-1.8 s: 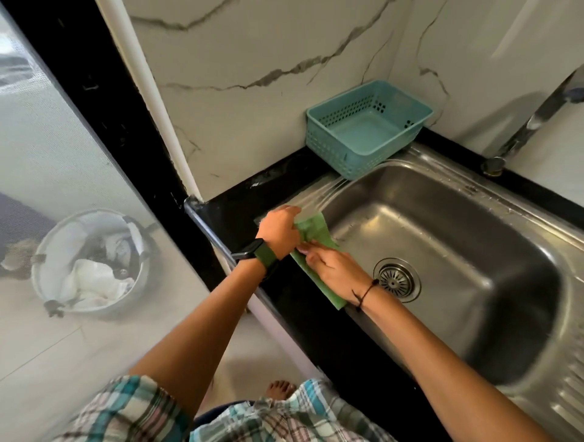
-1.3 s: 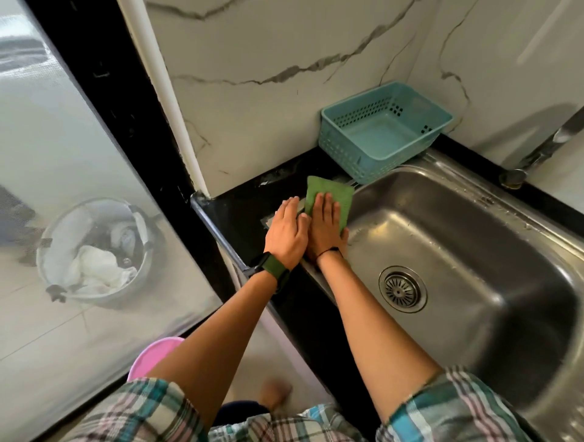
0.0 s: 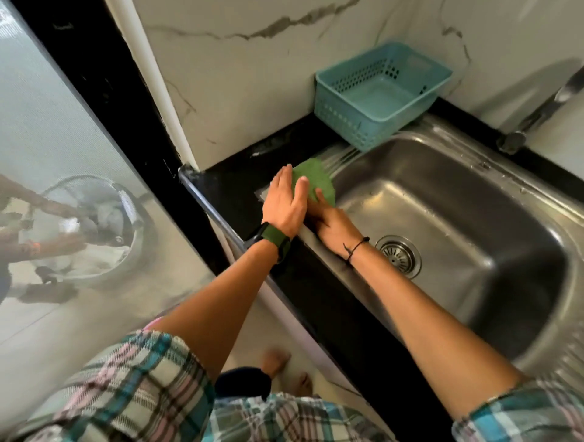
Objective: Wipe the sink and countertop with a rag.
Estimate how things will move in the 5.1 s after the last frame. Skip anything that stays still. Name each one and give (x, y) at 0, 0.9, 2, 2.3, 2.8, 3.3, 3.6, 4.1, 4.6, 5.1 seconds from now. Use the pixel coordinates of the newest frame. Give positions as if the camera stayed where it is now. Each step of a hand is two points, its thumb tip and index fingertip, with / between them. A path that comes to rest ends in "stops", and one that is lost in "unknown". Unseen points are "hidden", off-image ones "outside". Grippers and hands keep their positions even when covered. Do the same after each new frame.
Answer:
green cleaning rag: (315, 184) (311, 215) (319, 212) (326, 214) (547, 436) (456, 343) outside (498, 382) outside outside
left hand: (302, 178)/(289, 164) (298, 173)/(290, 163) (317, 184)/(311, 169) (347, 212)/(337, 191) (448, 287)/(440, 274) (451, 289)/(439, 268) (471, 317)/(443, 280) (479, 336)/(449, 295) outside/(580, 372) outside
right hand: (303, 210)/(292, 194) (308, 249)/(292, 223) (306, 237)/(298, 211) (310, 245)/(307, 218) outside/(486, 412) (411, 348)/(396, 308) outside (457, 390)/(437, 346) outside outside/(553, 414)

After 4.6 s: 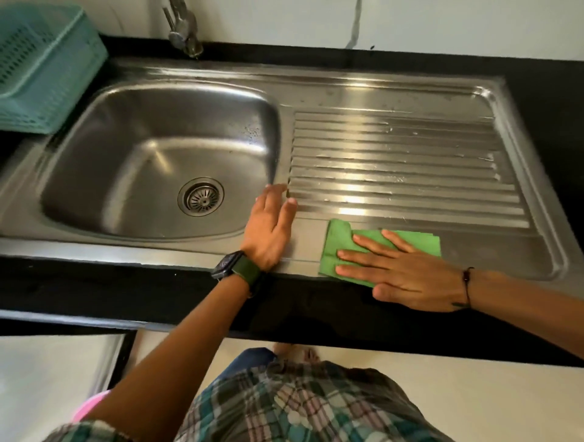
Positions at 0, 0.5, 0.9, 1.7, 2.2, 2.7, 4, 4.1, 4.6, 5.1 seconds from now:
green cleaning rag: (379, 254) (330, 222) (510, 252) (491, 272) (524, 283) (545, 268) (419, 199) (353, 197) (352, 202) (481, 213)
left hand: (294, 199)/(289, 186) (349, 226)/(342, 192) (366, 239)/(364, 198) (415, 263)/(428, 220) (442, 253)/(455, 218) (440, 252)/(450, 219) (350, 189)/(330, 153) (347, 185)/(326, 149) (306, 170)/(286, 150) (265, 163)/(258, 155)
right hand: (374, 289)/(337, 265) (309, 258)/(297, 225) (498, 290)/(462, 258) (462, 276)/(448, 256) (492, 266)/(480, 258) (505, 249)/(522, 226) (429, 225)/(399, 197) (354, 223)/(334, 203) (357, 220)/(336, 198) (487, 231)/(454, 203)

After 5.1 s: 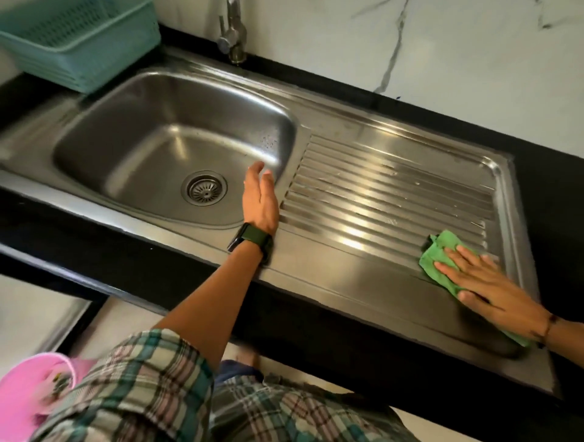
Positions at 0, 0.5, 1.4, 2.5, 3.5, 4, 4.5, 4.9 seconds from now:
green cleaning rag: (458, 273) (297, 198) (478, 271) (305, 179) (426, 213) (393, 201) (362, 190) (481, 234)
left hand: (267, 171)/(264, 162) (274, 171)/(274, 162) (292, 180)/(285, 166) (304, 182)/(295, 167) (367, 182)/(350, 169) unknown
right hand: (458, 291)/(437, 258) (276, 227)/(261, 201) (470, 281)/(471, 248) (294, 210)/(284, 178) (411, 223)/(409, 200) unknown

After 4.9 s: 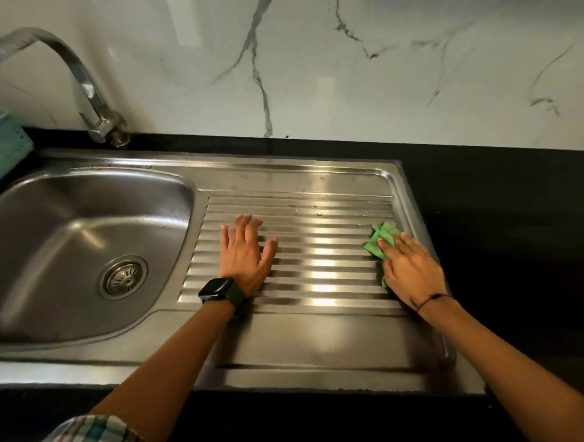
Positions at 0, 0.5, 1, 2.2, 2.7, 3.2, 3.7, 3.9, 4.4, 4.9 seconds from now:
green cleaning rag: (387, 246) (378, 224) (375, 213) (247, 204) (353, 219) (316, 212) (231, 205) (233, 205) (323, 220) (218, 208)
left hand: (274, 236)/(261, 218) (342, 234)/(333, 211) (334, 226)/(324, 206) (231, 198)/(217, 186) (211, 201)/(205, 197) (200, 206)/(195, 196) (193, 204)/(179, 194) (194, 204)/(180, 195) (189, 205)/(180, 196) (198, 204)/(187, 192)
right hand: (385, 259)/(380, 235) (361, 231)/(375, 212) (352, 214)/(367, 199) (216, 218)/(207, 193) (355, 223)/(346, 204) (303, 216)/(303, 198) (190, 226)/(177, 211) (199, 229)/(185, 219) (314, 224)/(315, 222) (209, 239)/(189, 222)

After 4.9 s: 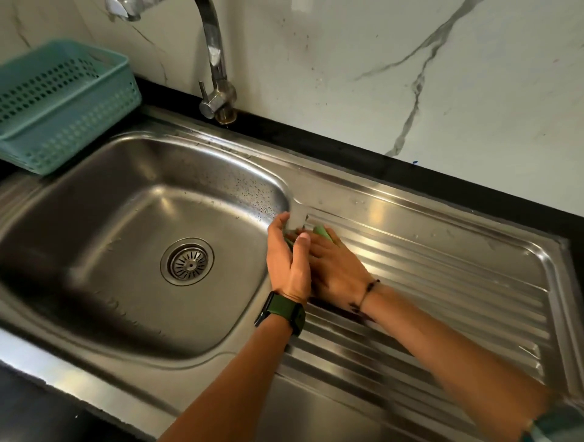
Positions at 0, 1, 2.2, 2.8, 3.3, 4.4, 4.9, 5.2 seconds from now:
green cleaning rag: (318, 237) (479, 256) (514, 255) (535, 265) (496, 236) (455, 230) (394, 206) (374, 199)
left hand: (304, 236)/(291, 211) (361, 213)/(345, 190) (352, 206)/(336, 184) (471, 239)/(457, 213) (468, 237)/(451, 206) (388, 219)/(373, 195) (348, 240)/(335, 212) (342, 225)/(319, 193)
right hand: (298, 271)/(280, 243) (476, 260)/(470, 241) (517, 267)/(491, 241) (537, 267)/(572, 246) (488, 245)/(506, 222) (433, 214)/(435, 194) (396, 226)/(385, 193) (379, 211)/(369, 183)

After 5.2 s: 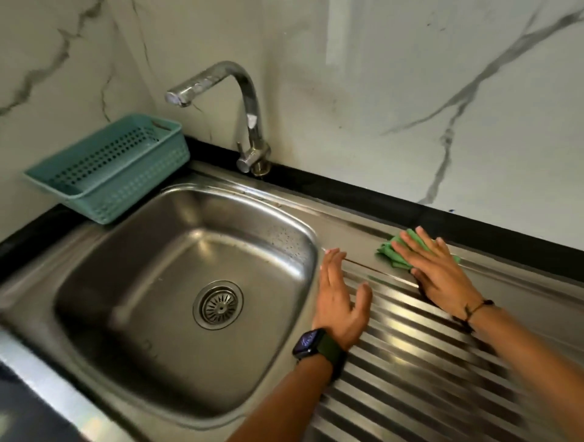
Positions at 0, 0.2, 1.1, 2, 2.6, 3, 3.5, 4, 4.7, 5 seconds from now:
green cleaning rag: (407, 251) (385, 241) (280, 202) (193, 176) (198, 177) (202, 182) (195, 178) (201, 182) (313, 224) (288, 212)
left hand: (371, 281)/(347, 245) (366, 278)/(344, 243) (176, 211)/(173, 190) (172, 222)/(167, 199) (128, 251)/(133, 228) (115, 269)/(125, 237) (121, 262)/(129, 226) (120, 265)/(128, 227) (115, 267)/(126, 236) (248, 288)/(245, 246)
right hand: (413, 263)/(400, 234) (389, 255)/(374, 226) (286, 212)/(283, 195) (202, 179)/(196, 172) (197, 179)/(194, 170) (197, 188)/(200, 178) (192, 183)/(192, 175) (206, 186)/(205, 177) (312, 230)/(316, 216) (288, 216)/(292, 204)

